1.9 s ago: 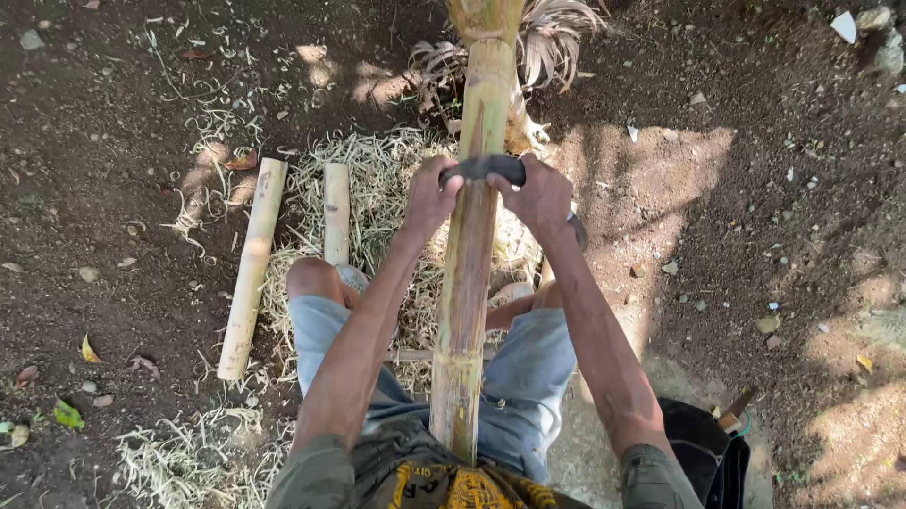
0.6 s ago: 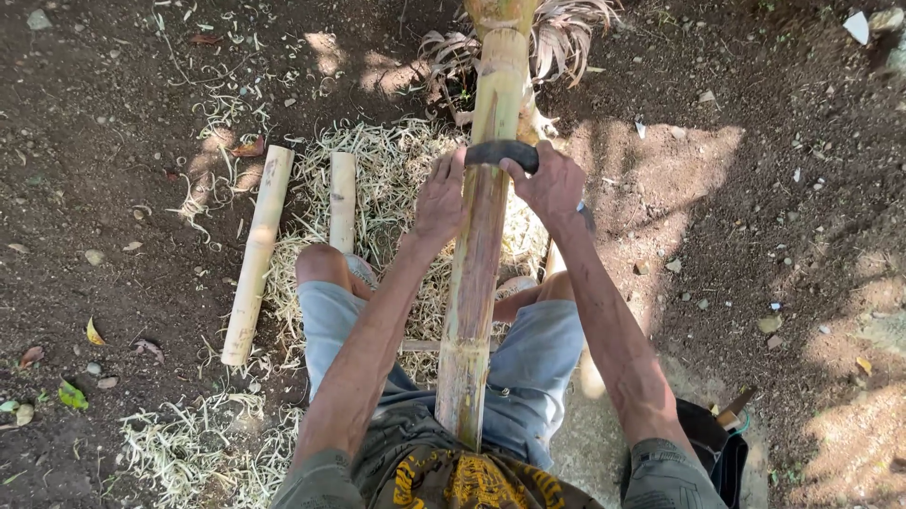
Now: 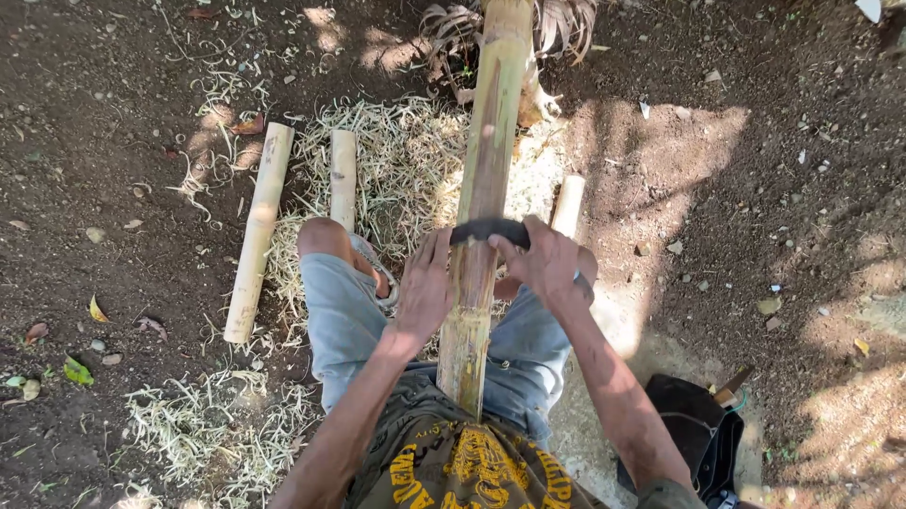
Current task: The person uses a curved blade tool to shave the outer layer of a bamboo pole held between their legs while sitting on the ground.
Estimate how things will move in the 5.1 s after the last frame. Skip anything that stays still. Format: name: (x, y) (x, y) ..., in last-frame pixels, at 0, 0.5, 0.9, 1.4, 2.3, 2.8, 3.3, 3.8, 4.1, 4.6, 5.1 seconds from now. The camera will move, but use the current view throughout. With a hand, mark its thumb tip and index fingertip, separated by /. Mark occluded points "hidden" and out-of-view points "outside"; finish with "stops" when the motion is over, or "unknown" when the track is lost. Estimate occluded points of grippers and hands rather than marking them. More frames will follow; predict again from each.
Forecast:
curved sickle blade: (497, 228) (488, 278) (496, 167) (499, 134) (484, 284) (497, 171) (490, 281) (490, 244) (486, 283) (489, 276) (497, 192)
left hand: (443, 274)/(446, 225) (453, 282)/(449, 271) (461, 168)/(461, 175) (459, 139)/(458, 136) (439, 287)/(437, 281) (456, 170)/(454, 175) (443, 291)/(441, 281) (447, 247)/(445, 239) (441, 289)/(436, 278) (446, 280)/(445, 268) (461, 193)/(452, 188)
right hand: (492, 240)/(524, 238) (479, 290)/(510, 279) (492, 180)/(523, 180) (491, 147)/(516, 132) (481, 291)/(502, 269) (493, 185)/(519, 173) (488, 293)/(511, 277) (486, 256)/(509, 247) (483, 290)/(507, 276) (487, 284)/(507, 277) (493, 208)/(517, 211)

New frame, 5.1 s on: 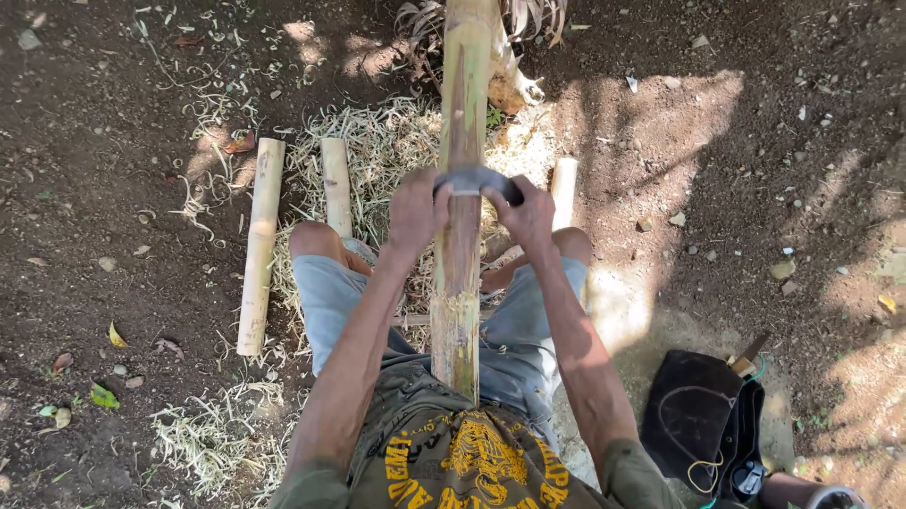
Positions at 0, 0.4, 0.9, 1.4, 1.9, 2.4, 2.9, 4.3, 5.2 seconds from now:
curved sickle blade: (484, 178) (482, 272) (482, 176) (487, 277) (477, 277) (476, 275) (497, 196) (480, 163) (482, 156)
left hand: (447, 183)/(438, 178) (442, 282)/(433, 281) (448, 179)/(439, 171) (448, 289)/(437, 285) (464, 252)/(448, 245) (449, 244)/(452, 223) (407, 237)/(407, 232) (438, 170)/(433, 169) (440, 162)/(439, 173)
right hand: (483, 194)/(508, 196) (478, 282)/(499, 275) (479, 190)/(499, 197) (480, 285)/(498, 278) (473, 287)/(493, 275) (471, 292)/(488, 281) (508, 216)/(525, 228) (478, 178)/(511, 180) (483, 169)/(510, 171)

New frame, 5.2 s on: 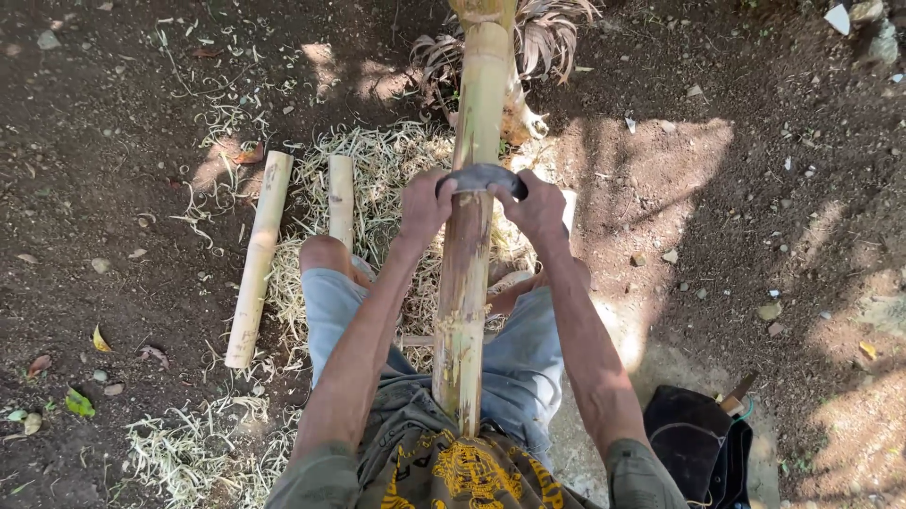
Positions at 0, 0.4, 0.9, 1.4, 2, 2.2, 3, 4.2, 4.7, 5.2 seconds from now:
curved sickle blade: (491, 175) (487, 264) (495, 182) (492, 246) (494, 241) (492, 256) (496, 257) (496, 247) (492, 258) (490, 245)
left hand: (450, 178)/(447, 189) (442, 270)/(438, 270) (463, 183)/(455, 188) (454, 249)/(446, 245) (459, 241)/(449, 242) (453, 260)/(443, 253) (461, 260)/(451, 248) (457, 247)/(451, 243) (452, 331)/(413, 306) (470, 346)/(452, 305)
right hand: (491, 188)/(517, 192) (486, 274)/(508, 266) (491, 196)/(519, 204) (488, 260)/(512, 261) (492, 253)/(514, 257) (486, 270)/(512, 267) (489, 267)/(507, 266) (490, 257)/(510, 257) (498, 275)/(513, 285) (497, 265)/(511, 270)

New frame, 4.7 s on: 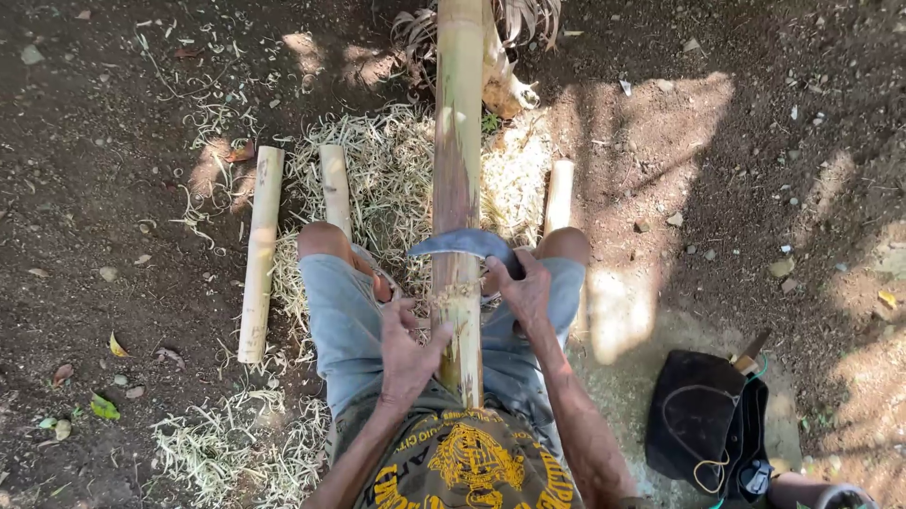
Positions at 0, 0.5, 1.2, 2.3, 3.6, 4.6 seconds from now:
curved sickle blade: (483, 243) (479, 230) (476, 215) (477, 170) (479, 232) (476, 204)
left hand: (445, 319)/(405, 297) (464, 333)/(445, 293) (432, 227)/(416, 198) (446, 180)/(434, 181) (445, 238)/(430, 238) (441, 211)/(427, 208)
right hand: (490, 260)/(507, 269) (486, 250)/(502, 254) (482, 230)/(507, 227) (478, 183)/(504, 185) (478, 243)/(501, 250) (473, 215)/(497, 220)

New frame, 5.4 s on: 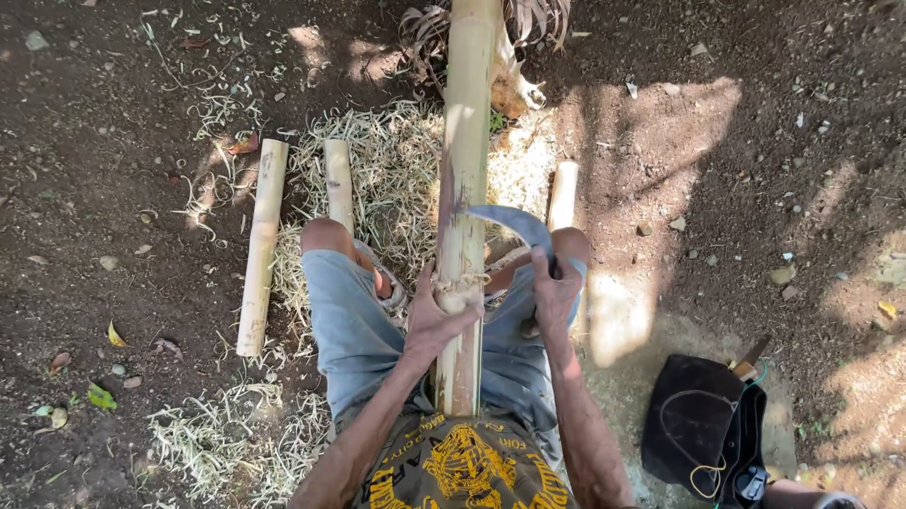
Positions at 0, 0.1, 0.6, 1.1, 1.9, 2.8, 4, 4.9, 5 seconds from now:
curved sickle blade: (521, 222) (533, 219) (522, 221) (486, 181) (475, 174) (515, 213) (482, 192) (486, 248) (486, 260)
left hand: (481, 308)/(438, 261) (475, 305)/(450, 265) (472, 300)/(460, 263) (456, 290)/(458, 282) (473, 279)/(432, 230) (492, 323)/(439, 265) (449, 203)/(442, 195) (450, 254)/(442, 252) (448, 270)/(437, 256)
right hand: (535, 249)/(539, 271) (545, 248)/(540, 262) (538, 247)/(542, 272) (500, 199)/(521, 220) (482, 188)/(509, 200) (527, 244)/(528, 251) (484, 206)/(512, 206) (487, 256)/(513, 254) (488, 273)/(505, 264)

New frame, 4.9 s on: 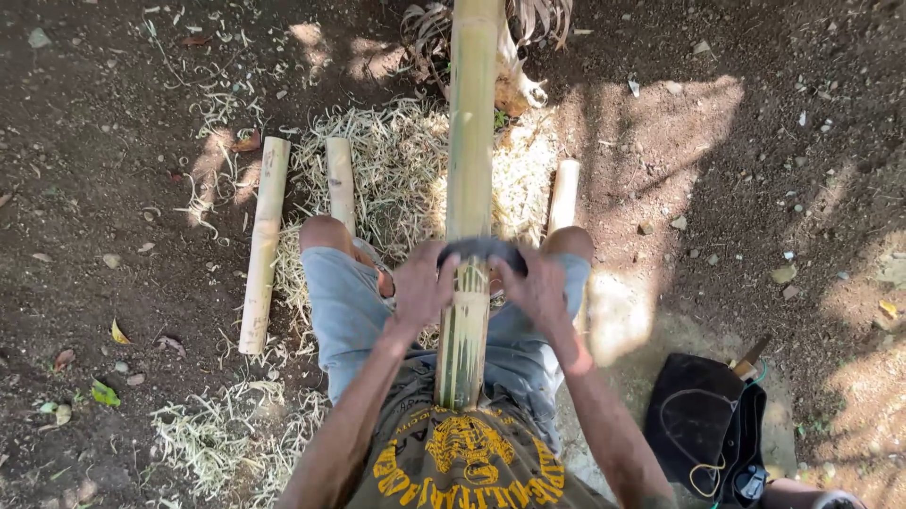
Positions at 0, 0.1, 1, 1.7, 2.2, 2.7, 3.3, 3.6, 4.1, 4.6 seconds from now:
curved sickle blade: (490, 249) (489, 260) (488, 212) (487, 221) (486, 237) (490, 279) (489, 262) (490, 221) (493, 270) (485, 236)
left hand: (453, 255)/(446, 253) (452, 270)/(441, 257) (454, 213)/(446, 211) (451, 228)/(442, 221) (452, 240)/(445, 230) (453, 288)/(446, 278) (454, 272)/(443, 268) (459, 229)/(448, 227) (463, 283)/(453, 277) (469, 333)/(434, 303)
right hand: (490, 257)/(516, 255) (491, 274)/(508, 265) (487, 225)/(509, 226) (489, 236)/(514, 238) (486, 252)/(507, 257) (488, 288)/(506, 283) (484, 270)/(501, 268) (488, 232)/(500, 234) (492, 278)/(502, 272) (488, 256)/(508, 261)

